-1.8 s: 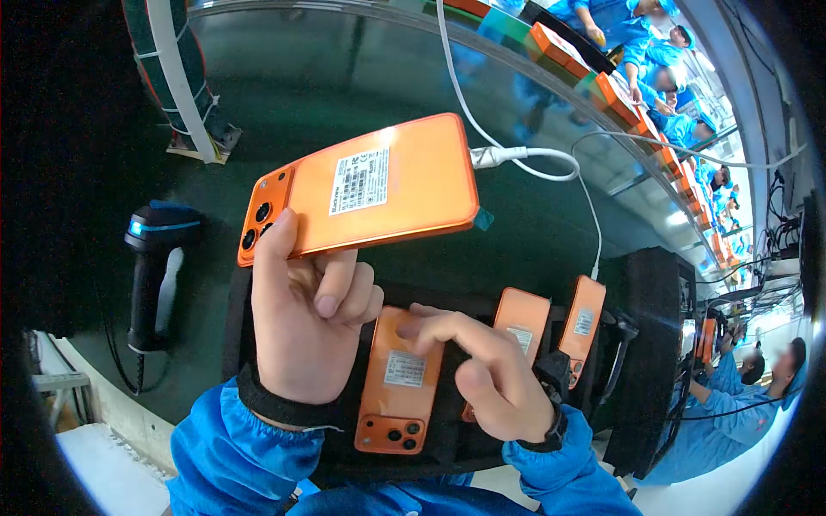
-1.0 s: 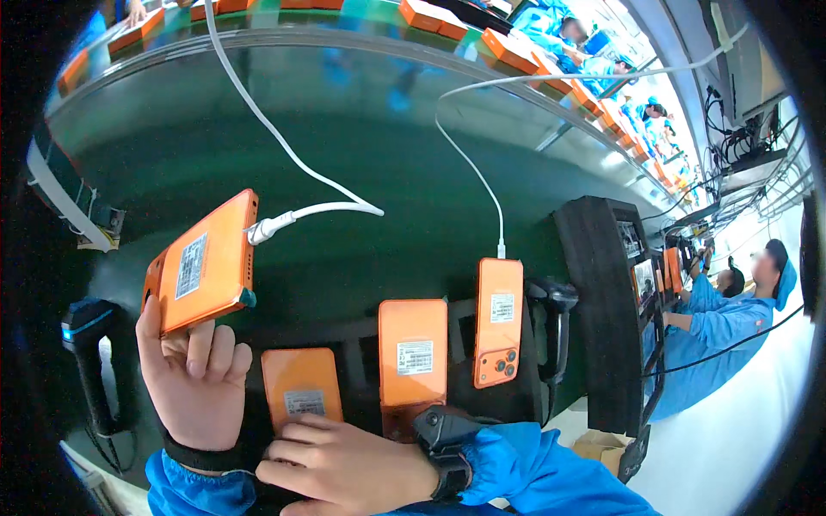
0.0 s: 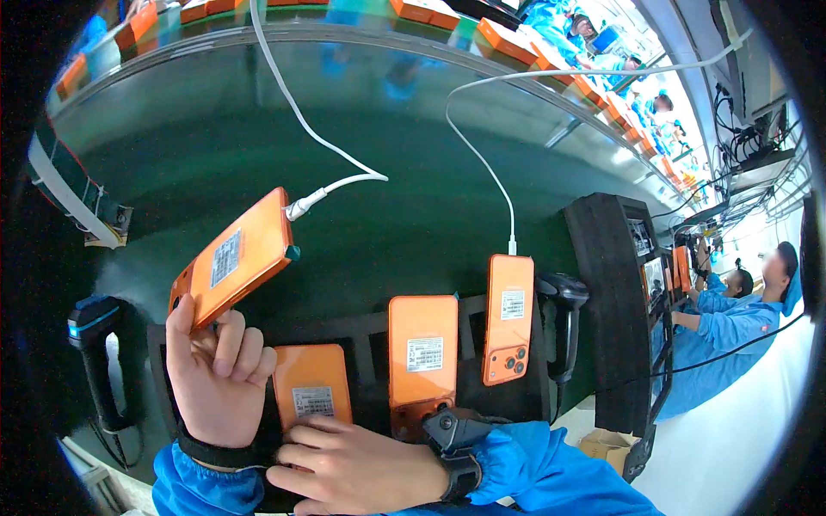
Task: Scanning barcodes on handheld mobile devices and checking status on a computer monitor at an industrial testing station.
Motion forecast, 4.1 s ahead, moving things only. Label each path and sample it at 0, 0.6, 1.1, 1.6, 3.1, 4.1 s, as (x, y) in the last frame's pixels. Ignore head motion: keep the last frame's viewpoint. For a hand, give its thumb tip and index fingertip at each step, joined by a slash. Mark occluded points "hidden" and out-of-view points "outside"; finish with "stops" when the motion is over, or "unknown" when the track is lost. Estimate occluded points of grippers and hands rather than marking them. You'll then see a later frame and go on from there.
orange smartphone: (234, 258) (235, 259) (234, 257) (231, 264) (243, 260) (217, 304)
left hand: (184, 297)/(220, 302) (185, 296)/(220, 321) (186, 293)/(221, 319) (187, 304)/(221, 325) (211, 299)/(248, 323) (207, 301)/(189, 265)
right hand: (294, 509)/(281, 474) (305, 513)/(290, 482) (303, 513)/(290, 479) (300, 511)/(279, 477) (277, 403)/(290, 375) (374, 358)/(355, 305)

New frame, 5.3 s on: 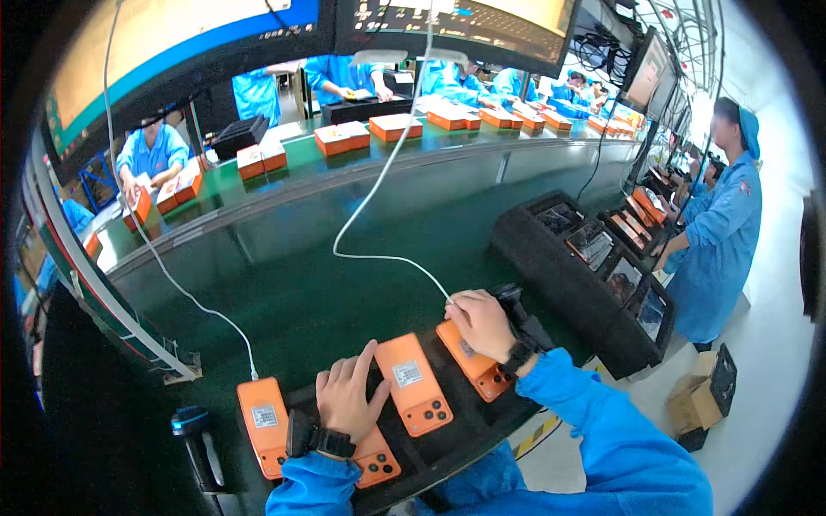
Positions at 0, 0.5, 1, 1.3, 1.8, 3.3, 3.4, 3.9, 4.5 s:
orange smartphone: (412, 383) (412, 383) (412, 383) (412, 383) (412, 383) (447, 386) (447, 384) (420, 359) (425, 339)
white charging cable: (355, 217) (449, 243) (432, 213) (371, 294) (426, 210) (314, 224) (310, 226) (315, 232) (315, 232)
black barcode scanner: (519, 310) (519, 310) (514, 339) (462, 394) (483, 346) (503, 288) stops
right hand: (450, 308)/(454, 312) (525, 290)/(516, 291) (525, 351)/(506, 327) (468, 410)/(457, 379) (487, 364)/(478, 346) (454, 359)/(450, 353) (455, 359)/(451, 352) (382, 343)/(389, 325) (371, 355)/(381, 348)

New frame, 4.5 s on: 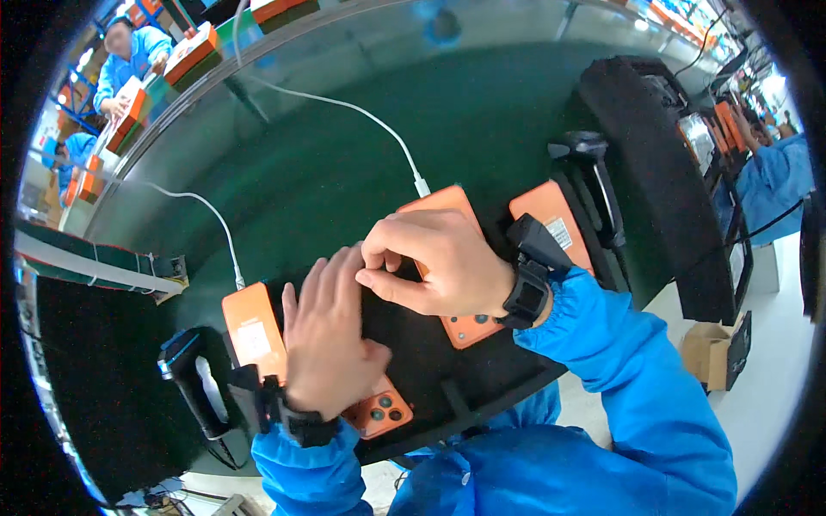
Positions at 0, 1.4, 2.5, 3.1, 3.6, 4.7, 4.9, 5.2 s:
orange smartphone: (366, 391) (381, 340) (421, 303) (422, 304) (421, 302) (421, 304) (432, 298) (432, 243)
left hand: (364, 343)/(348, 258) (363, 315)/(347, 302) (379, 325)/(398, 291) (379, 325)/(399, 294) (382, 322)/(402, 299) (394, 316)/(413, 301) (419, 317)/(417, 295) (340, 304)/(320, 264)
right hand: (367, 278)/(384, 264) (392, 282)/(374, 256) (452, 209)/(361, 225) (456, 208)/(364, 223) (455, 209)/(367, 224) (455, 209)/(370, 225) (475, 201)/(381, 209) (600, 246)/(475, 130)

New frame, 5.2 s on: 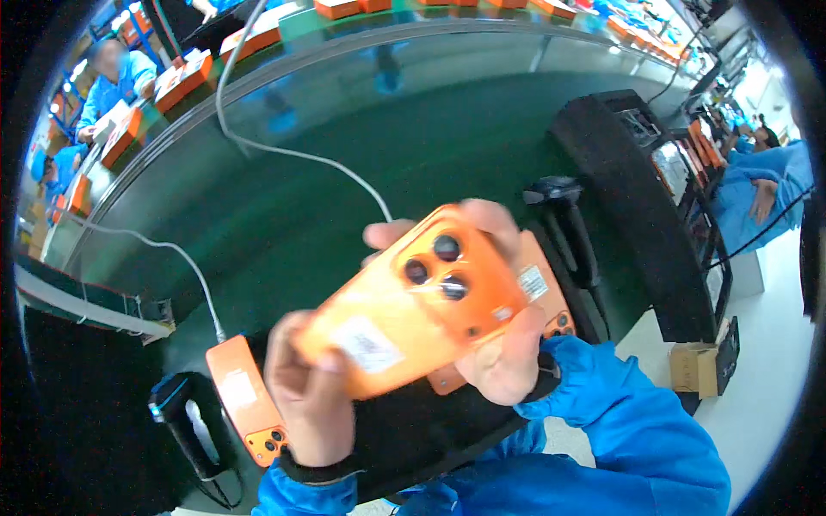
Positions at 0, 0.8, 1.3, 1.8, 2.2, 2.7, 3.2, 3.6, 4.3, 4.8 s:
orange smartphone: (245, 397) (245, 397) (245, 397) (245, 397) (245, 397) (245, 397) (245, 397) (245, 397) (271, 385) (290, 399)
orange smartphone: (410, 304) (356, 401) (375, 406) hidden hidden hidden hidden (394, 396) stops
white charging cable: (136, 235) (136, 235) (136, 235) (136, 235) (136, 235) (136, 235) (136, 235) (136, 235) (136, 235) (167, 193)
left hand: (327, 356)/(306, 316) (319, 354)/(312, 336) (346, 356)/(335, 344) (408, 362)/(383, 347) (410, 370)/(398, 342) (370, 335)/(355, 331) (367, 332)/(366, 329) (383, 329)/(378, 322) (264, 329)/(237, 321) (314, 396)/(288, 389)
right hand: (568, 306)/(449, 195) (568, 220)/(476, 271) (501, 232)/(439, 282) (454, 241)/(420, 285) (433, 243)/(412, 289) (372, 346)/(349, 308) (374, 336)/(367, 320) (384, 337)/(380, 320) (377, 336)/(365, 309) (301, 379)/(290, 367)

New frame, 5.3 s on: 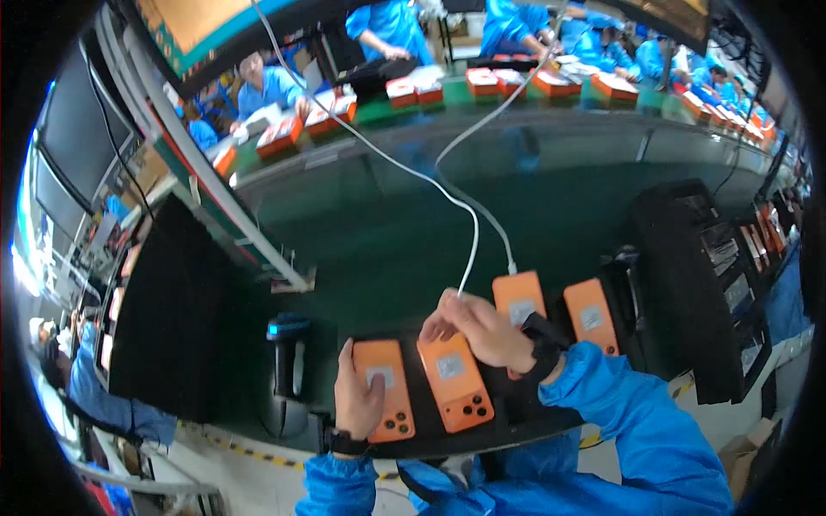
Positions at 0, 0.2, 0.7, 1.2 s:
orange smartphone: (382, 388) (398, 378) stops
white charging cable: (394, 163) (395, 210) (427, 197) (421, 194)
black and blue barcode scanner: (287, 348) (287, 348) (358, 400) (439, 403)
left hand: (375, 375)/(354, 339) (339, 373)/(325, 334) (356, 417)/(359, 400) (440, 426)/(440, 416)
right hand: (450, 302)/(434, 319) (454, 332)/(432, 331) (465, 333)/(440, 318) (466, 329)/(445, 318)

